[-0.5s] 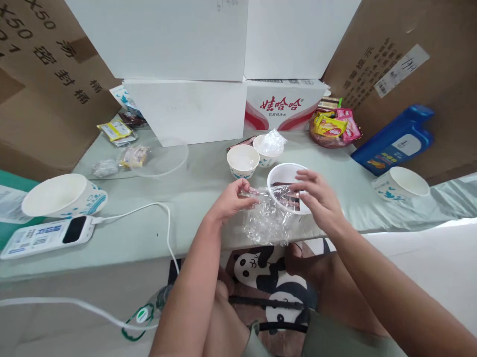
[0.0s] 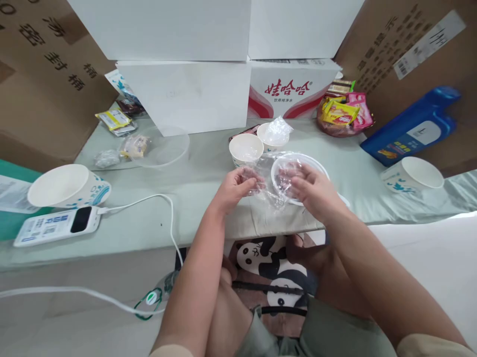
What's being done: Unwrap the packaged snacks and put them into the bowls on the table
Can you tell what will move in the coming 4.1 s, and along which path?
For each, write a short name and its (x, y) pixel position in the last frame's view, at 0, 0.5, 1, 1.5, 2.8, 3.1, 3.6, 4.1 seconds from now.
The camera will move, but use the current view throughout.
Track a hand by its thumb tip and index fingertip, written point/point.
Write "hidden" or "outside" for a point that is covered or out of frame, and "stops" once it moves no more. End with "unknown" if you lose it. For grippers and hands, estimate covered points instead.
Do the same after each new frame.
clear plastic wrap sheet: (274, 184) (268, 189) (265, 193) (245, 180) hidden (222, 162) (214, 154) (212, 151)
small paper cup with teal print: (246, 152) (246, 152) (246, 152) (246, 152) (228, 156) (223, 158) (215, 151) (213, 148)
paper cup stuffed with plastic wrap: (273, 138) (273, 138) (273, 138) (273, 138) (273, 138) (273, 138) (280, 138) (301, 124)
left hand: (263, 180)/(256, 179) (259, 181)/(258, 177) (245, 192)/(249, 192) (243, 179)/(241, 172) (225, 175)/(223, 173) (221, 174)/(218, 172) (217, 167)/(216, 164) (214, 170)/(210, 151)
right hand: (284, 176)/(288, 162) (280, 188)/(281, 176) (279, 178)/(277, 171) (242, 181)/(243, 178) (223, 169)/(224, 173) (241, 153)/(233, 148) (276, 143)/(280, 130) (258, 142)/(244, 124)

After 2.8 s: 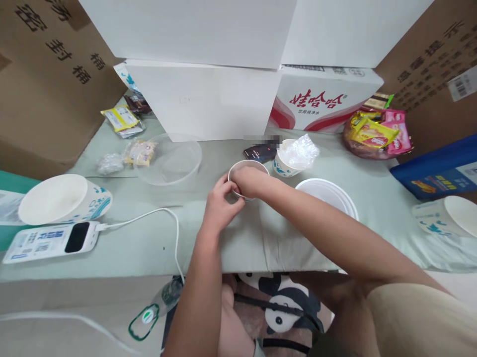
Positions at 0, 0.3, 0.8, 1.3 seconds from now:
clear plastic wrap sheet: hidden (239, 185) (230, 173) (229, 170)
small paper cup with teal print: (247, 178) (241, 180) (232, 169) (230, 166)
paper cup stuffed with plastic wrap: (292, 159) (292, 159) (305, 157) (331, 145)
left hand: (241, 199)/(239, 198) (236, 197)/(234, 196) (232, 187)/(231, 184) (229, 190)/(227, 170)
right hand: (239, 190)/(239, 194) (263, 179)/(253, 169) (300, 163)/(304, 147) (278, 158)/(263, 136)

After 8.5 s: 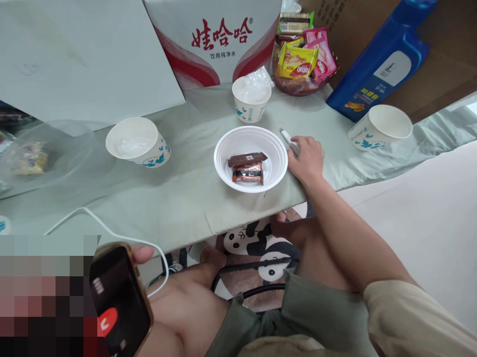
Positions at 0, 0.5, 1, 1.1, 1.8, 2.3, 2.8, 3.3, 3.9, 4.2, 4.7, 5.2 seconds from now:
clear plastic wrap sheet: (131, 147) (131, 147) (131, 147) (131, 147) (131, 147) (131, 147) (131, 147) (131, 147) (131, 147) (131, 147) (135, 163) (156, 164)
small paper cup with teal print: (139, 143) (139, 143) (139, 143) (139, 143) (139, 143) (139, 143) (139, 143) (139, 143) (139, 143) (139, 143) (140, 159) (154, 160)
black smartphone: hidden hidden (108, 248) (109, 220) (183, 172) (174, 176) (181, 177) (172, 164) (195, 128) (179, 122) (182, 120) (182, 120)
white utility knife: (290, 142) (292, 141) (291, 141) (290, 142) (287, 141) (287, 144) (282, 150) (282, 150) hidden hidden hidden hidden
right hand: (291, 151)/(290, 142) (296, 153)/(290, 142) (293, 153)/(291, 142) (293, 153)/(292, 142) (289, 153)/(290, 144) (289, 154)/(290, 144) (297, 155)/(302, 138) (158, 227)/(149, 159) (203, 143)/(182, 122) (179, 123)/(175, 120) (150, 171)/(150, 172) (128, 178)/(131, 176)

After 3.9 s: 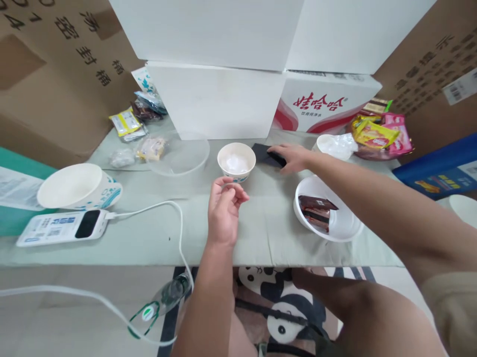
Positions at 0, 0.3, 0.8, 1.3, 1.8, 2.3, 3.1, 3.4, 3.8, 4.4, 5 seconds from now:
clear plastic wrap sheet: (236, 164) (236, 164) (232, 173) (251, 180) stops
small paper cup with teal print: (236, 163) (236, 163) (234, 170) (257, 179) stops
black smartphone: (268, 156) (259, 148) (263, 147) stops
white utility knife: hidden hidden hidden hidden hidden hidden (378, 201) (393, 200) (393, 227) (352, 230) (429, 206)
plastic-wrapped yellow snack packs: (151, 149) (151, 149) (151, 149) (151, 149) (150, 156) (120, 111) (278, 195) (299, 210) (298, 210) (294, 204) (276, 189)
left hand: (236, 190)/(229, 184) (229, 186)/(223, 183) (207, 192)/(206, 192) (187, 193)/(187, 195) (138, 201)/(149, 208) (123, 200)/(139, 207) (302, 218)/(284, 191) (331, 221)/(301, 194) (324, 221)/(302, 205) (320, 223)/(299, 196) (310, 217)/(278, 189)
right hand: (281, 172)/(266, 151) (272, 152)/(264, 148) (243, 184)/(238, 183) (251, 190)/(246, 187) (136, 154)/(132, 144) (121, 134)/(103, 98) (373, 208)/(374, 197) (377, 209)/(372, 203) (370, 233)/(356, 239) (340, 240)/(323, 216) (409, 215)/(403, 196)

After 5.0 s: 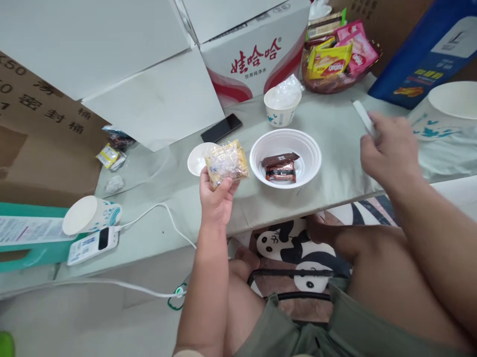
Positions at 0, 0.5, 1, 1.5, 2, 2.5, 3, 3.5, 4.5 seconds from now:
white utility knife: (365, 119) (373, 143) stops
plastic-wrapped yellow snack packs: (227, 164) (274, 174) (281, 174) (275, 176) (272, 176) (270, 178) (255, 174) (262, 176) (279, 178)
left hand: (233, 177)/(212, 163) (268, 190)/(250, 158) (267, 183)/(266, 178) (244, 171)/(242, 169) (256, 172)/(251, 169) (246, 175)/(246, 169) (236, 177)/(239, 169) (243, 175)/(246, 165) (266, 190)/(239, 154)
right hand: (358, 137)/(351, 120) (305, 172)/(297, 146) (275, 190)/(274, 158) (288, 187)/(279, 151) (286, 179)/(276, 183) (290, 174)/(289, 175) (307, 162)/(303, 148) (276, 194)/(272, 199) (275, 187)/(272, 170)

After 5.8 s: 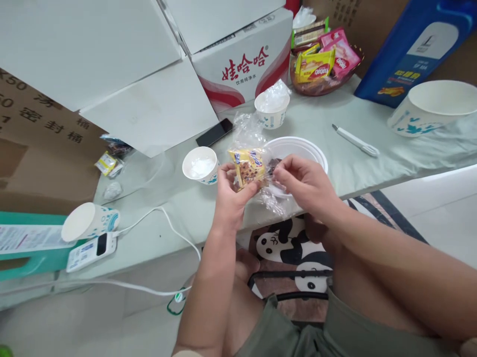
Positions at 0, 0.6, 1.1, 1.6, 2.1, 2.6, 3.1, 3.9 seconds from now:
plastic-wrapped yellow snack packs: (248, 168) (253, 174) (259, 183) (251, 184) (247, 183) (238, 175) (251, 180) (256, 177)
left hand: (263, 181)/(235, 170) (233, 174)/(245, 165) (242, 177)/(257, 169) (234, 178)/(247, 163) (220, 176)/(231, 156) (204, 174)/(212, 151) (215, 174)/(226, 153) (218, 176)/(230, 157)
right hand: (270, 171)/(278, 180) (256, 203)/(241, 202) (254, 198)/(238, 185) (256, 192)/(254, 190) (258, 190)/(247, 187) (276, 179)/(270, 184) (276, 172)/(277, 160) (284, 161)/(283, 162)

